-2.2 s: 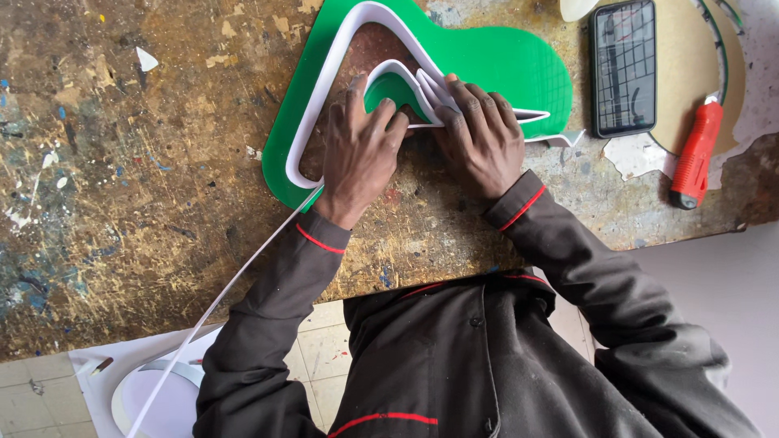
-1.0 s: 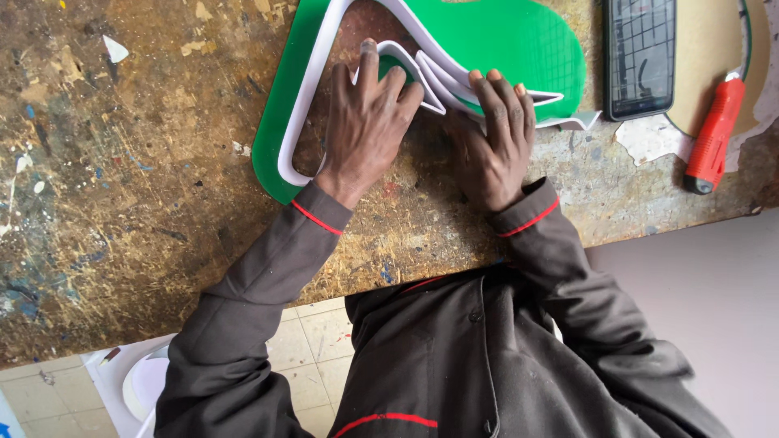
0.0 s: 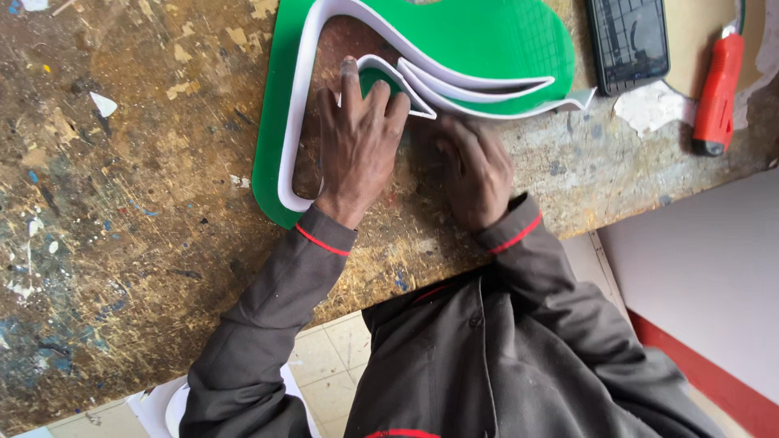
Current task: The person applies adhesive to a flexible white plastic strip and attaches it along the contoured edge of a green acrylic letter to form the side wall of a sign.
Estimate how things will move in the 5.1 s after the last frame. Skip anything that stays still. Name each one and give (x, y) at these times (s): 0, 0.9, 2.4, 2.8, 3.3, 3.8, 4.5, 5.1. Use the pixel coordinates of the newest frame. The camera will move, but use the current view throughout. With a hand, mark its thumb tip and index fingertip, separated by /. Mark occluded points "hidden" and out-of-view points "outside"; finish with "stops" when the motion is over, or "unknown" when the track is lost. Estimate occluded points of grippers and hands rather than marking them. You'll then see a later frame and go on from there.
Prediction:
green acrylic letter: (426, 30) (441, 42) (434, 44) (433, 48) (440, 42) (448, 34) (444, 32) (441, 32)
flexible white plastic strip: (397, 75) (416, 95) (410, 100) (408, 101) (425, 99) (425, 90) stops
left hand: (386, 108)/(391, 109) (408, 117)/(408, 124) (394, 129)/(407, 136) (393, 117)/(407, 129) (390, 151)/(414, 118) (382, 139)/(392, 122) (391, 131)/(423, 106) (395, 115)/(421, 110)
right hand: (449, 136)/(444, 123) (450, 135)/(444, 119) (466, 132)/(465, 126) (462, 131)/(459, 127) (462, 134)/(454, 113) (461, 135)/(447, 114) (468, 134)/(447, 109) (464, 132)/(453, 110)

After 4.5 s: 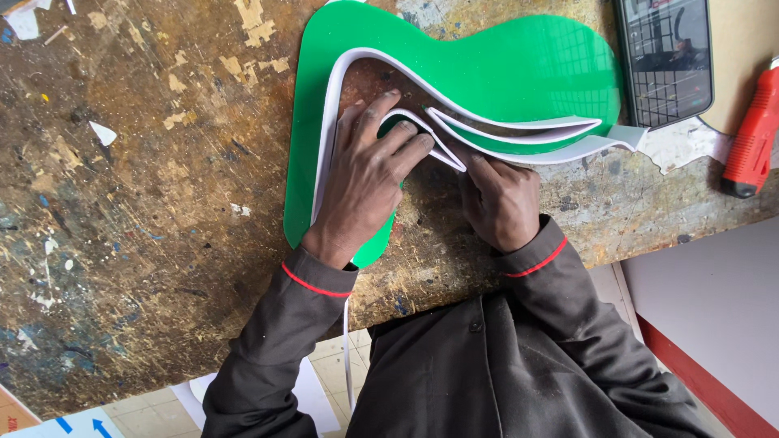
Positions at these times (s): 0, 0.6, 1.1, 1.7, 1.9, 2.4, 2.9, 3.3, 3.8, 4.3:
green acrylic letter: (450, 67) (447, 69) (449, 76) (425, 28) (394, 13) (409, 4) (402, 7) (381, 21) (363, 43) (367, 36)
flexible white plastic strip: (428, 129) (431, 132) (428, 142) (394, 116) (383, 108) (397, 107) (401, 104) (388, 120) (363, 140) (369, 137)
left hand: (391, 166)/(424, 147) (394, 155)/(421, 153) (385, 161)/(417, 155) (348, 134)/(372, 132) (344, 133)/(367, 124) (363, 133)/(391, 121) (371, 128)/(401, 119) (360, 144)/(387, 134) (335, 162)/(351, 144) (354, 152)/(341, 122)
right hand: (471, 173)/(450, 147) (468, 170)/(457, 149) (470, 176)/(471, 156) (439, 131)/(432, 116) (432, 116)/(419, 100) (446, 109)/(438, 103) (454, 106)/(445, 102) (439, 118)/(428, 114) (411, 139)/(401, 136) (415, 138)/(407, 137)

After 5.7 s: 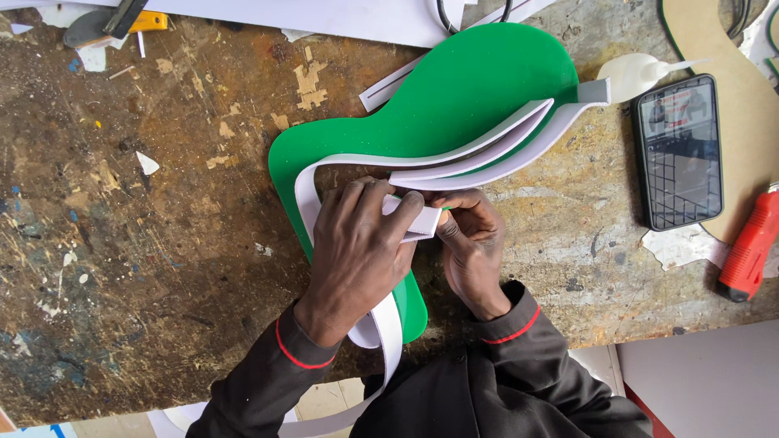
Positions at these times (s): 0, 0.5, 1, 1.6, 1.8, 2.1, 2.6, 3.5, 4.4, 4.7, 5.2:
green acrylic letter: (396, 131) (390, 134) (374, 137) (351, 136) (346, 140) (351, 139) (343, 139) (349, 143) (354, 141) (355, 141) (364, 141)
translucent glue squeeze bottle: (633, 75) (633, 75) (633, 75) (637, 123) (656, 216) (575, 338) (445, 322) (438, 312) (435, 319) (446, 321) (618, 209)
left hand: (398, 224)/(413, 201) (406, 213)/(404, 207) (396, 218)/(389, 201) (390, 221)/(384, 195) (371, 212)/(383, 205) (378, 204)/(383, 205) (378, 199)/(378, 208) (384, 197)/(387, 213) (394, 202)/(394, 213) (392, 199)/(394, 213) (391, 207)/(398, 209)
right hand: (437, 216)/(441, 208) (434, 213)/(437, 211) (619, 148)/(694, 124) (614, 148)/(678, 75) (624, 244)/(673, 194) (559, 376)/(577, 336) (460, 350)/(440, 337) (450, 345)/(435, 318) (449, 350)/(431, 328) (468, 353)/(451, 328) (595, 226)/(641, 204)

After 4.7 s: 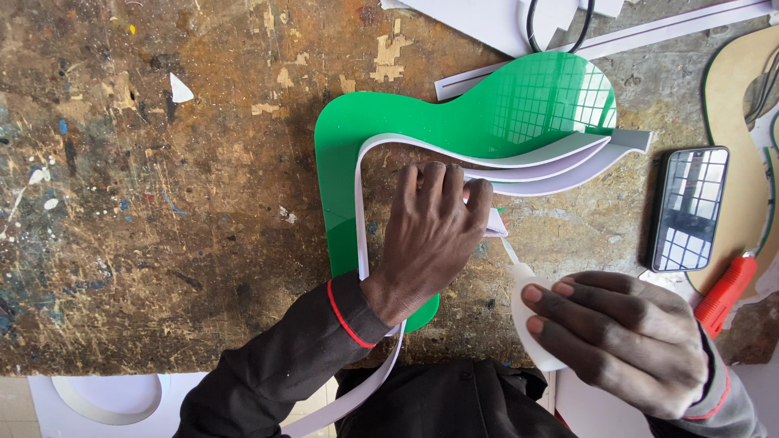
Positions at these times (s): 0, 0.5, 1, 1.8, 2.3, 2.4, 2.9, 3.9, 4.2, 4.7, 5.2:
green acrylic letter: (446, 122) (450, 125) (461, 125) (454, 133) (443, 141) (443, 143) (443, 140) (448, 144) (449, 146) (446, 145) (452, 157)
flexible white plastic strip: (494, 223) (494, 223) (495, 222) (485, 227) (475, 232) (476, 231) (476, 230) (468, 226) (460, 221) (456, 214) (459, 215)
translucent glue squeeze bottle: (528, 314) (653, 242) (595, 223) (612, 201) stops
left hand: (467, 188)/(464, 203) (459, 196)/(465, 200) (462, 200)/(468, 200) (450, 202)/(459, 202) (457, 211)/(453, 211) (454, 212)/(452, 210) (456, 208)/(454, 208) (425, 226)/(464, 197) (407, 236)/(456, 228) (409, 224)/(430, 223) (408, 217)/(428, 221)
right hand: (555, 347)/(537, 321) (633, 254)/(674, 242) (595, 237)/(624, 216) (571, 253)/(591, 255) (489, 235)/(472, 212) (490, 238)/(477, 211) (489, 243)/(500, 224) (487, 239)/(496, 223) (487, 239)/(480, 221) (478, 238)/(473, 214) (478, 228)/(476, 217)

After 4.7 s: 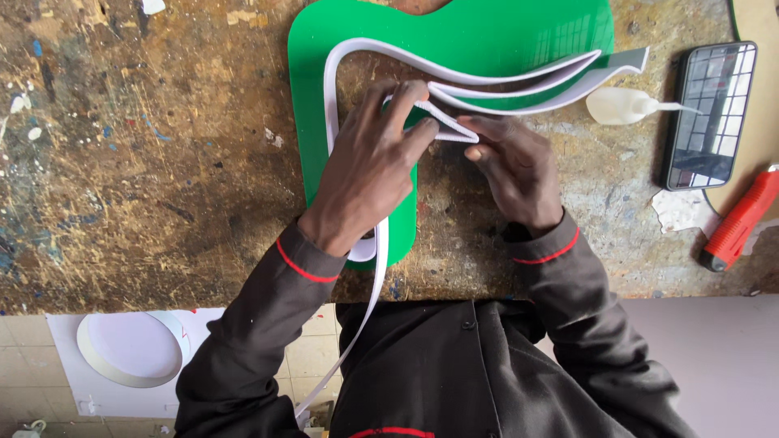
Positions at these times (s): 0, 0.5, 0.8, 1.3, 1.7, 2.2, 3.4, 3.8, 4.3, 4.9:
green acrylic letter: (432, 39) (438, 51) (443, 53) (440, 56) (449, 61) (316, 114) (315, 130) stops
flexible white plastic strip: (446, 122) (449, 122) (451, 123) (454, 124) (456, 128) (457, 128) (456, 125) (456, 127) stops
left hand: (396, 136)/(418, 132) (395, 130)/(415, 130) (390, 134)/(415, 135) (411, 121)/(417, 125) (422, 123)/(420, 129) (427, 111)/(419, 137) (420, 108)/(416, 131) (420, 110)/(415, 131) stops
right hand: (470, 147)/(465, 122) (469, 136)/(467, 123) (479, 131)/(469, 126) (487, 131)/(469, 130) (485, 131)/(468, 130) (483, 130)/(468, 128) (472, 134)/(467, 125) (471, 130)/(466, 125) (469, 131)/(466, 127) (474, 138)/(468, 128)

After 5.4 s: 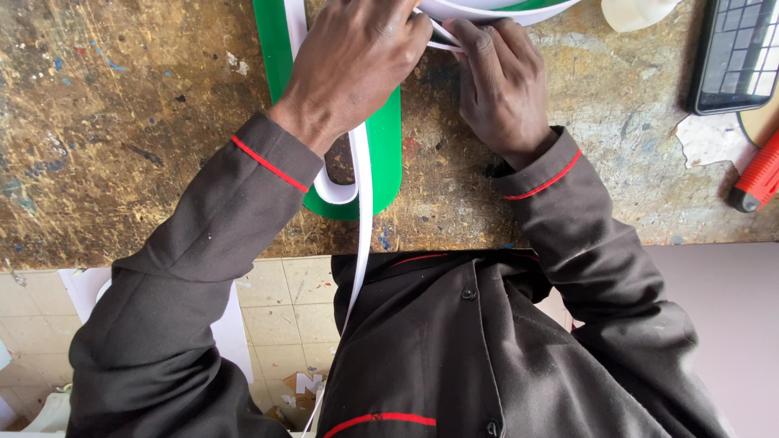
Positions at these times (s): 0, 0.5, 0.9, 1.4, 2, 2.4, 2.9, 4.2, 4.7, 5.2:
green acrylic letter: (274, 49) (272, 54) (269, 56) (268, 54) (267, 51) (267, 49) (265, 39) (269, 36) (264, 37) (263, 44)
flexible white plastic strip: (443, 36) (441, 35) (435, 35) (356, 145) (356, 146) (356, 144) stops
left hand: (394, 23)/(394, 50) (391, 22)/(397, 44) (384, 14)/(396, 35) (384, 15)/(394, 34) (387, 24)/(394, 46) (387, 24)/(393, 46) (396, 21)/(391, 33) (372, 25)/(387, 31) (343, 42)/(382, 41) (387, 20)/(390, 34)
right hand: (464, 44)/(450, 25) (477, 53)/(449, 26) (460, 40)/(440, 21) (455, 35)/outside (473, 40)/(422, 3) (473, 40)/(423, 8) (459, 29)/(425, 4) (465, 32)/(425, 5) (468, 31)/(428, 3) (469, 35)/(427, 11)

